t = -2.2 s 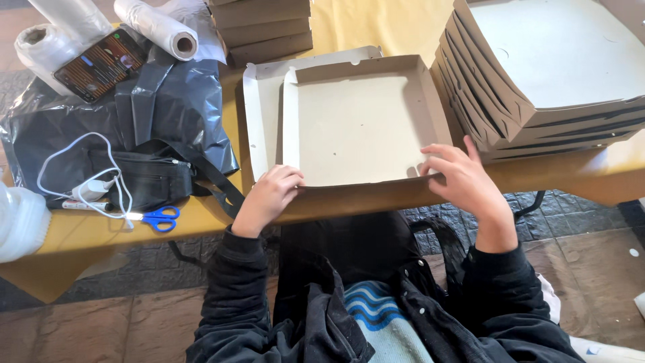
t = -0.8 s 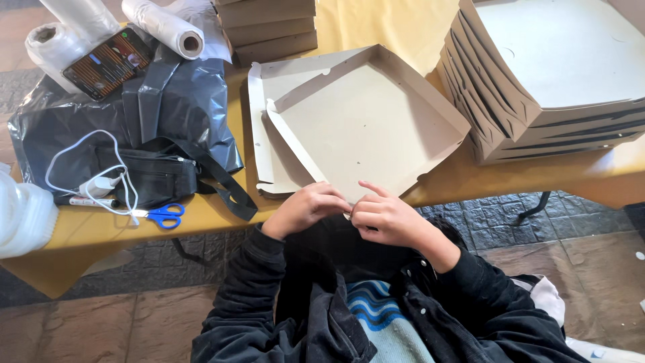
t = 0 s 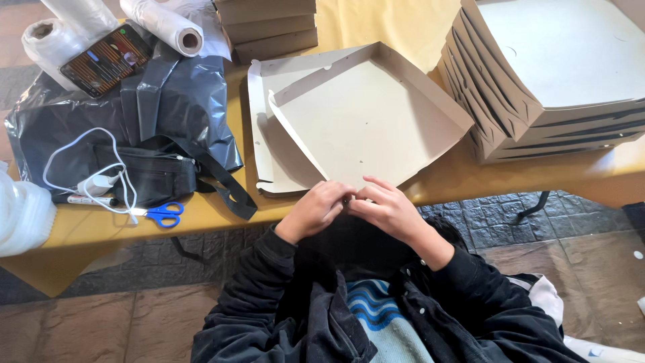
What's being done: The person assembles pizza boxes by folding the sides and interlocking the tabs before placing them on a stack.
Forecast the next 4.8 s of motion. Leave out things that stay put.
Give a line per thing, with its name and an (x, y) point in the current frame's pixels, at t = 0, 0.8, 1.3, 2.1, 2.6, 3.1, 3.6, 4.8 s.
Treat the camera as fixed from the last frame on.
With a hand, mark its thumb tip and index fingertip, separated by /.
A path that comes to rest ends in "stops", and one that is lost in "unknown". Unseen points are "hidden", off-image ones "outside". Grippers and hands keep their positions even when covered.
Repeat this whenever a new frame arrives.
cardboard pizza box tray: (367, 123) (356, 132) (366, 125) (371, 122) (370, 121) (371, 117) (371, 115) (367, 113)
left hand: (344, 201)/(356, 196) (315, 185)/(324, 181) (298, 182)/(303, 182) (340, 205)/(349, 200) (341, 197)/(350, 189) (334, 198)/(354, 182) (340, 191)/(354, 177) (348, 191)/(348, 187)
right hand: (350, 209)/(352, 206) (356, 209)/(358, 199) (419, 192)/(419, 186) (356, 209)/(351, 202) (345, 208)/(344, 200) (348, 200)/(347, 195) (347, 194)/(349, 189) (352, 197)/(352, 193)

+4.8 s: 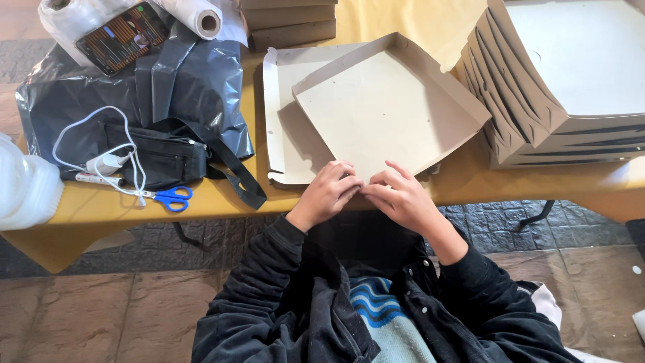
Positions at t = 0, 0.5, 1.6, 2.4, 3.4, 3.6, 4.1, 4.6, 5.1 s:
cardboard pizza box tray: (387, 111) (372, 115) (349, 127) (369, 103) outside outside (626, 58) stops
left hand: (361, 188)/(361, 185) (341, 192)/(329, 180) (300, 186)/(290, 192) (308, 161)/(293, 133) (583, 135)/(584, 70) (601, 125)/(592, 76) (585, 114)/(567, 78) (577, 110)/(577, 71) (568, 108)/(571, 79)
right hand: (365, 195)/(366, 191) (405, 168)/(410, 147) (430, 180)/(429, 173) (468, 162)/(461, 164) outside outside outside outside outside

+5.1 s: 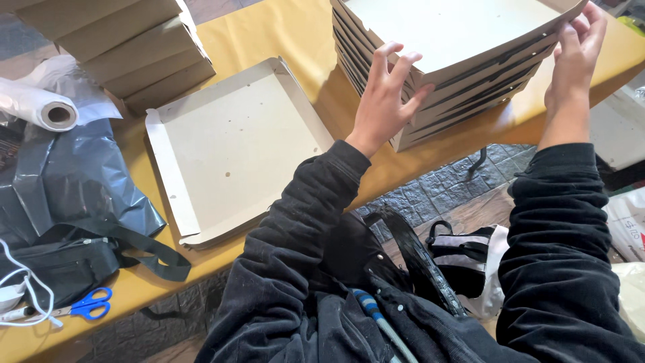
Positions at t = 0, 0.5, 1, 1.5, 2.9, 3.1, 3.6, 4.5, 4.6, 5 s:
cardboard pizza box tray: (459, 20) (457, 18) (456, 20) (456, 18) (397, 44) stops
left hand: (430, 85)/(421, 59) (428, 84)/(420, 58) (411, 72)/(418, 51) (418, 75)/(418, 49) (257, 221)/(254, 214) (251, 215)/(251, 214) (237, 210)/(237, 208) (244, 210)/(243, 208) (246, 209)/(244, 208) (250, 210)/(248, 209)
right hand: (565, 25)/(577, 4) (558, 23)/(573, 4) (558, 26)/(571, 8) (560, 30)/(572, 7) (328, 162)/(322, 153) (328, 176)/(322, 167) (346, 165)/(333, 162) (330, 164)/(329, 156) (329, 166)/(328, 161) (324, 166)/(322, 162)

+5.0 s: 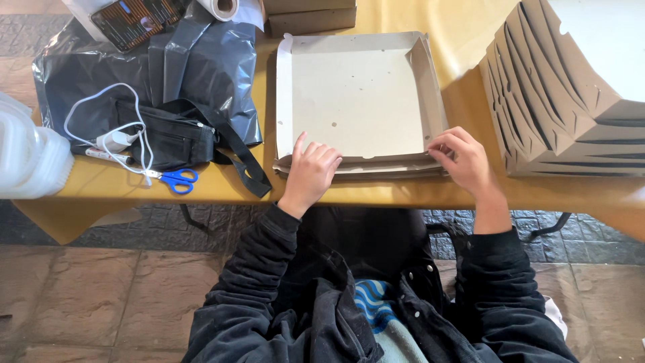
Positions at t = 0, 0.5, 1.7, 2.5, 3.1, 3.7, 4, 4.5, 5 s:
cardboard pizza box tray with vent holes: (359, 98) (360, 99) (368, 114) (373, 119) (377, 117) (379, 115) (377, 116) (374, 121) (385, 120)
left hand: (342, 159)/(339, 158) (310, 164)/(309, 157) (326, 195)/(328, 194) (350, 202)/(361, 197) (356, 206)/(365, 195) (352, 204)/(371, 182) (349, 196)/(355, 188) (300, 171)/(309, 172) (312, 180)/(321, 189)
right hand: (429, 151)/(430, 146) (431, 159)/(429, 149) (470, 164)/(460, 163) (416, 184)/(412, 169) (369, 211)/(366, 208) (361, 201)/(364, 192) (358, 213)/(365, 198) (421, 205)/(419, 198) (459, 183)/(449, 175)

